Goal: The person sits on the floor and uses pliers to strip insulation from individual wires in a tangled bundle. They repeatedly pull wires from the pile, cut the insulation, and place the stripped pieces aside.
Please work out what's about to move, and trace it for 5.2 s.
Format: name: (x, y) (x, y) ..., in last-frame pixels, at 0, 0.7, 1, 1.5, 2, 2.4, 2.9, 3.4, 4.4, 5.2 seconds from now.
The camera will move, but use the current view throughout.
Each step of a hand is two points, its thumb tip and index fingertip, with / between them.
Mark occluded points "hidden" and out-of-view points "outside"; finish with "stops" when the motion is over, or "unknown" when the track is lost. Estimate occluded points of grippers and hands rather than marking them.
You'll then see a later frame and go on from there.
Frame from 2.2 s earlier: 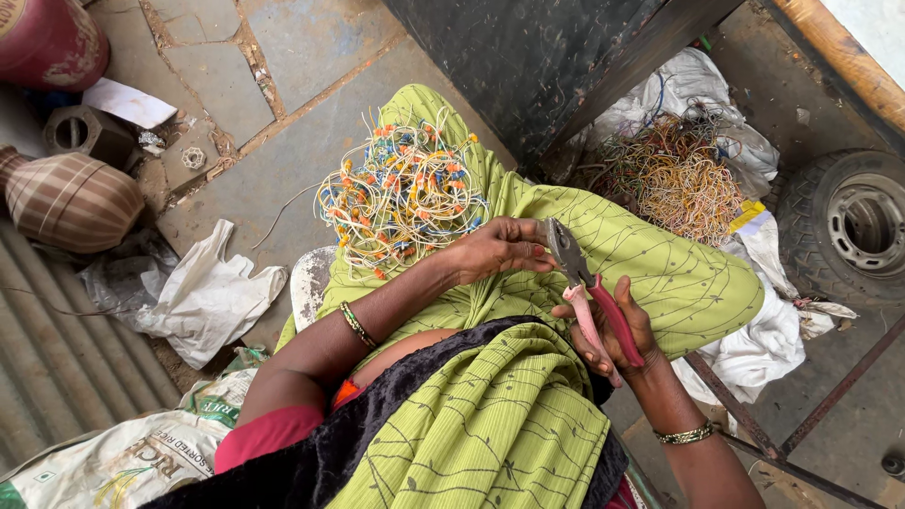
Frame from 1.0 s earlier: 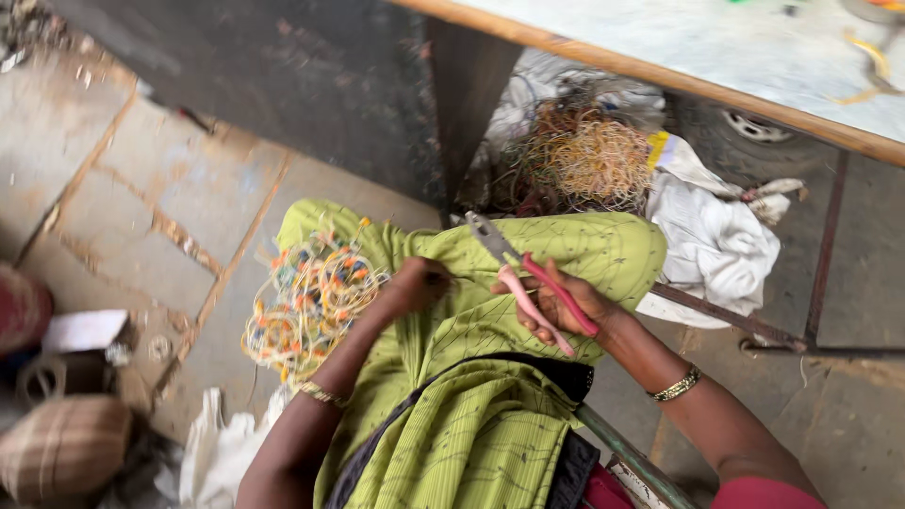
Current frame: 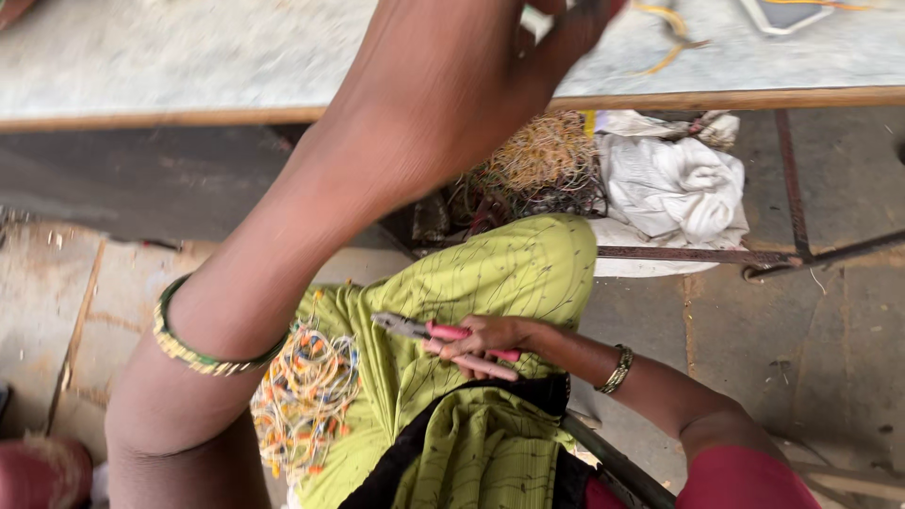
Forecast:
pliers with pink and red handles: (436, 335) (355, 292) (300, 378) (221, 424) (227, 408) (249, 393) (279, 384) (306, 365) (236, 328) (241, 345)
left hand: (575, 39)/(577, 6) (372, 327)/(352, 283) (298, 368)/(318, 333) (187, 424)/(218, 375) (192, 413)/(221, 362) (222, 396)/(253, 347) (254, 386)/(274, 340) (277, 360)/(302, 337) (240, 354)/(244, 316) (217, 380)/(226, 345)
right hand: (448, 355)/(451, 362) (381, 345)/(370, 270) (325, 404)/(290, 346) (357, 319)/(335, 268) (372, 246)/(372, 234) (379, 256)/(380, 245) (377, 259)/(376, 242) (359, 253)/(358, 236) (279, 361)/(260, 334) (283, 351)/(276, 356)

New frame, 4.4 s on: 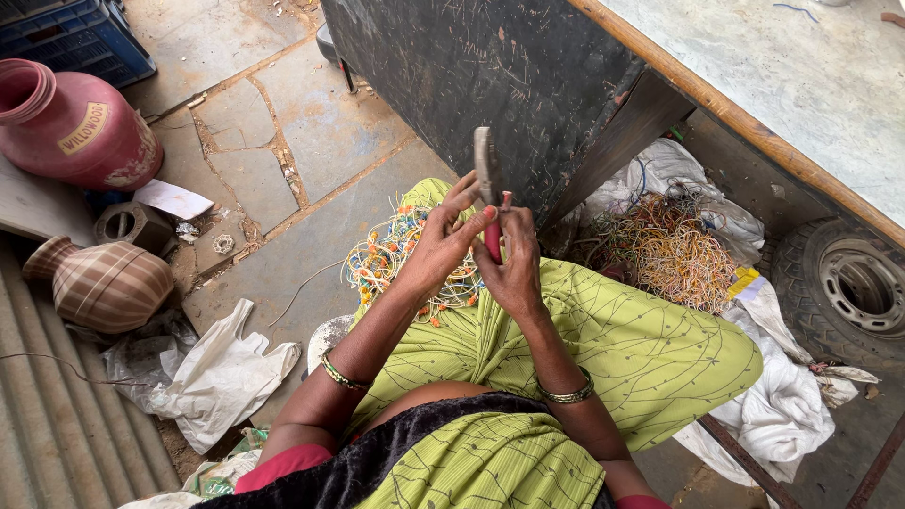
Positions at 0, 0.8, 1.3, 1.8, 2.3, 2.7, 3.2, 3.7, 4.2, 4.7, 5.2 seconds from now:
pliers with pink and red handles: (489, 198) (524, 207) (555, 221) (584, 232) (550, 209) (538, 208) stops
left hand: (493, 213)/(499, 196) (465, 215)/(477, 201) (470, 265)/(469, 265) stops
right hand: (478, 245)/(490, 217) (550, 235)/(530, 235) (576, 278)/(561, 265) (602, 296)/(587, 287) (561, 258)/(554, 252) (542, 244)/(538, 241) (539, 233)/(535, 230) (533, 238)/(533, 228) (529, 246)/(535, 228) stops

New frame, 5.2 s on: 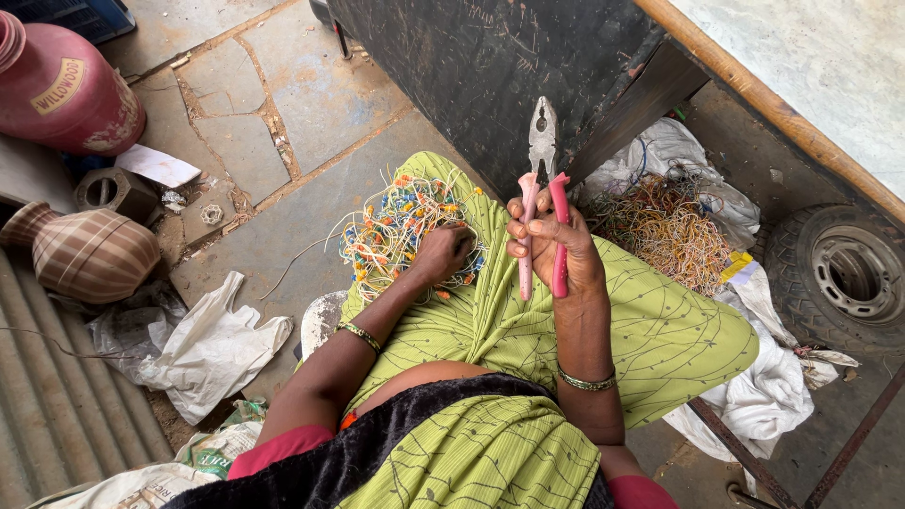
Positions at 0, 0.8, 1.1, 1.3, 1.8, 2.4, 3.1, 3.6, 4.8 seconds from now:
pliers with pink and red handles: (543, 185) (496, 196) (494, 200) (496, 202) (503, 205) (524, 203) (504, 209) (496, 191) (624, 162)
left hand: (471, 241)/(474, 238) (477, 158)/(504, 159) (487, 167)/(509, 165) (496, 170)/(517, 168) (494, 178)/(515, 153) (507, 214)/(524, 185) (506, 187)/(520, 157) (507, 184)/(516, 142) (464, 216)/(462, 201)
right hand: (535, 227)/(543, 207) (510, 228)/(499, 203) (518, 208)/(515, 184) (516, 223)/(499, 187) (550, 225)/(488, 224) (557, 263)/(525, 209) (507, 257)/(502, 212) (487, 258)/(481, 238) (642, 229)/(610, 168)

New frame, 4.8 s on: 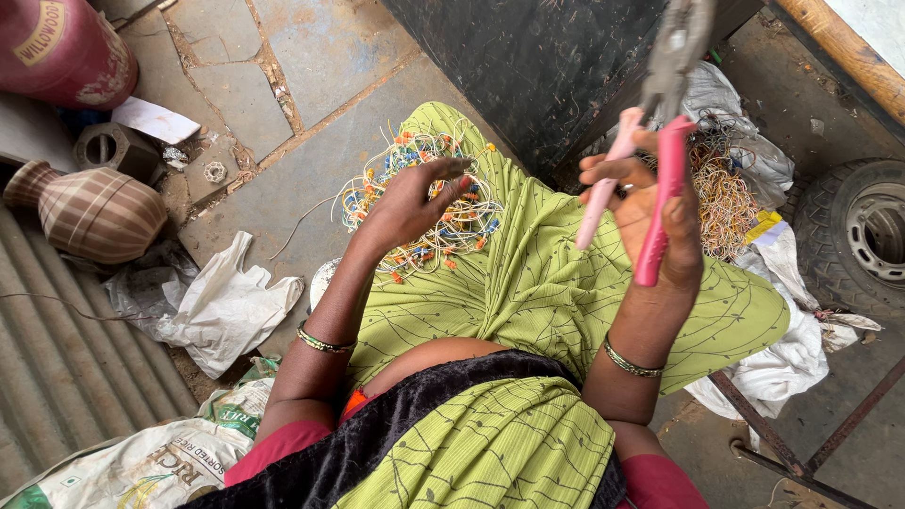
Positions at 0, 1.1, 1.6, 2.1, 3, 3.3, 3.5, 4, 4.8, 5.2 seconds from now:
pliers with pink and red handles: (656, 127) (710, 130) (683, 135) (677, 130) (549, 267) (544, 266) (544, 265) (541, 260) (534, 243) (539, 246)
tangled white wire bundle with orange and blue connectors: (414, 195) (414, 195) (410, 201) (409, 205) (392, 208) (398, 204) stops
small orange wire connector: hidden hidden hidden hidden (496, 179) (501, 193) (500, 192) (505, 191) (514, 189) (524, 193)
left hand: (468, 183)/(466, 165) (472, 190)/(475, 178) (482, 209)/(481, 208) (464, 222)/(464, 221) (479, 192)/(476, 196) (485, 201)/(482, 204) (484, 198)/(478, 203) (489, 213)/(491, 211) (494, 201)/(486, 201) (501, 206)/(502, 199)
right hand: (672, 207)/(637, 133) (715, 210)/(692, 142) (692, 212)/(667, 139) (710, 222)/(652, 149) (590, 307)/(545, 276) (579, 308)/(535, 274) (578, 307)/(535, 275) (584, 300)/(532, 267) (542, 285)/(564, 233) (539, 282)/(536, 232)

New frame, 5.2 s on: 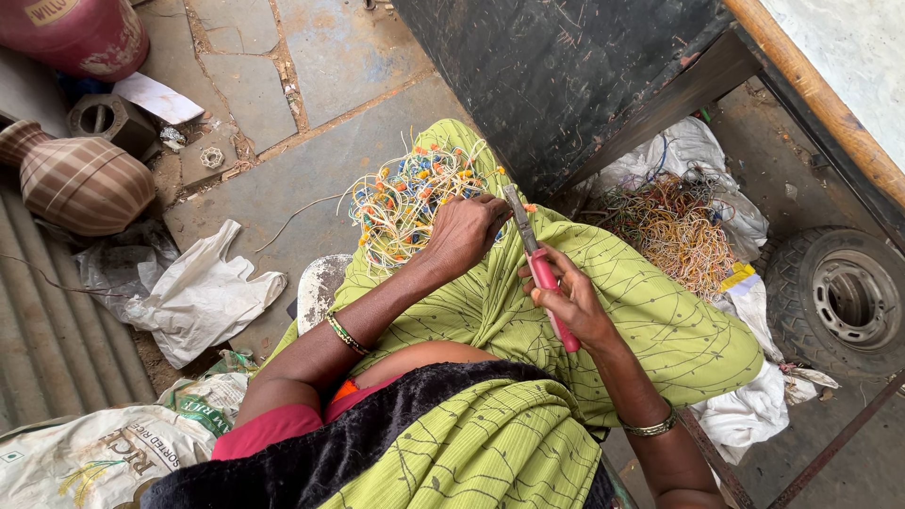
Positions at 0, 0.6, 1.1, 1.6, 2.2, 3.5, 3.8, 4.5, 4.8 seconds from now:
pliers with pink and red handles: (537, 260) (546, 263) (547, 265) (542, 260) (537, 258) (563, 268) (541, 275) (544, 274) (549, 271)
small orange wire connector: (529, 208) (542, 211) (546, 214) hidden hidden (556, 216) (535, 219) (541, 222) hidden
left hand: (506, 218)/(507, 212) (513, 220)/(507, 217) (513, 220)/(508, 220) (511, 216)/(502, 221) (512, 222)/(499, 221) (524, 222)/(517, 230) (508, 222)/(506, 225) (513, 231)/(506, 235) (509, 236)/(502, 244)
right hand: (535, 294)/(535, 247) (541, 296)/(526, 268) (541, 300)/(527, 276) (569, 296)/(511, 273) (587, 275)/(505, 268) (571, 272)/(525, 277) (556, 307)/(526, 256) (530, 289)/(519, 274) (556, 273)/(520, 282)

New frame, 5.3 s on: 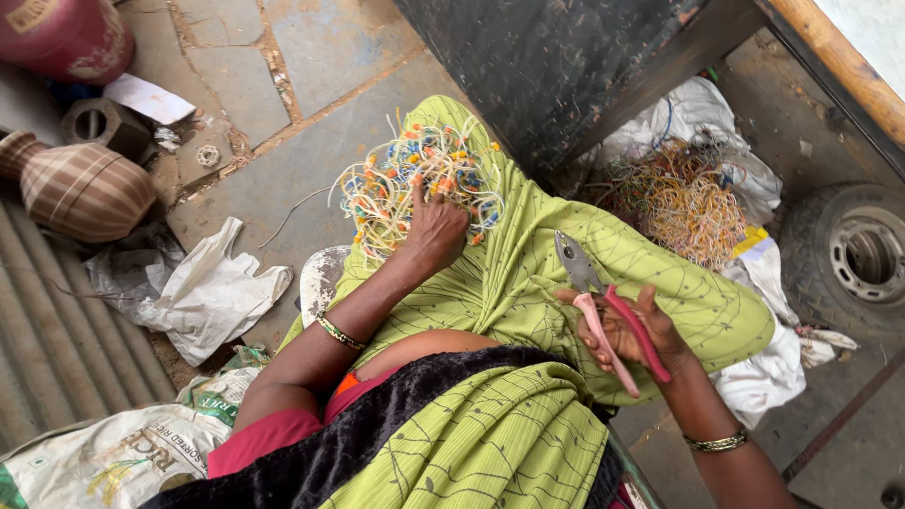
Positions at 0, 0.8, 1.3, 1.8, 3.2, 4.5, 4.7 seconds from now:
pliers with pink and red handles: (598, 297) (603, 305) (567, 305) (554, 345) (499, 231) (485, 246) (486, 248)
small orange wire connector: hidden (562, 261) (695, 175) hidden hidden hidden hidden
left hand: (451, 232)/(446, 240) (553, 249)/(564, 247) (683, 163)/(708, 163) outside (503, 223)/(509, 197) (476, 223)/(487, 232) (472, 222)/(482, 230)
right hand: (653, 287)/(564, 299) (671, 296)/(568, 313) (586, 288)/(541, 301) (556, 299)/(526, 329) (522, 245)/(541, 217) (567, 228)/(570, 220) (567, 232)/(569, 222)

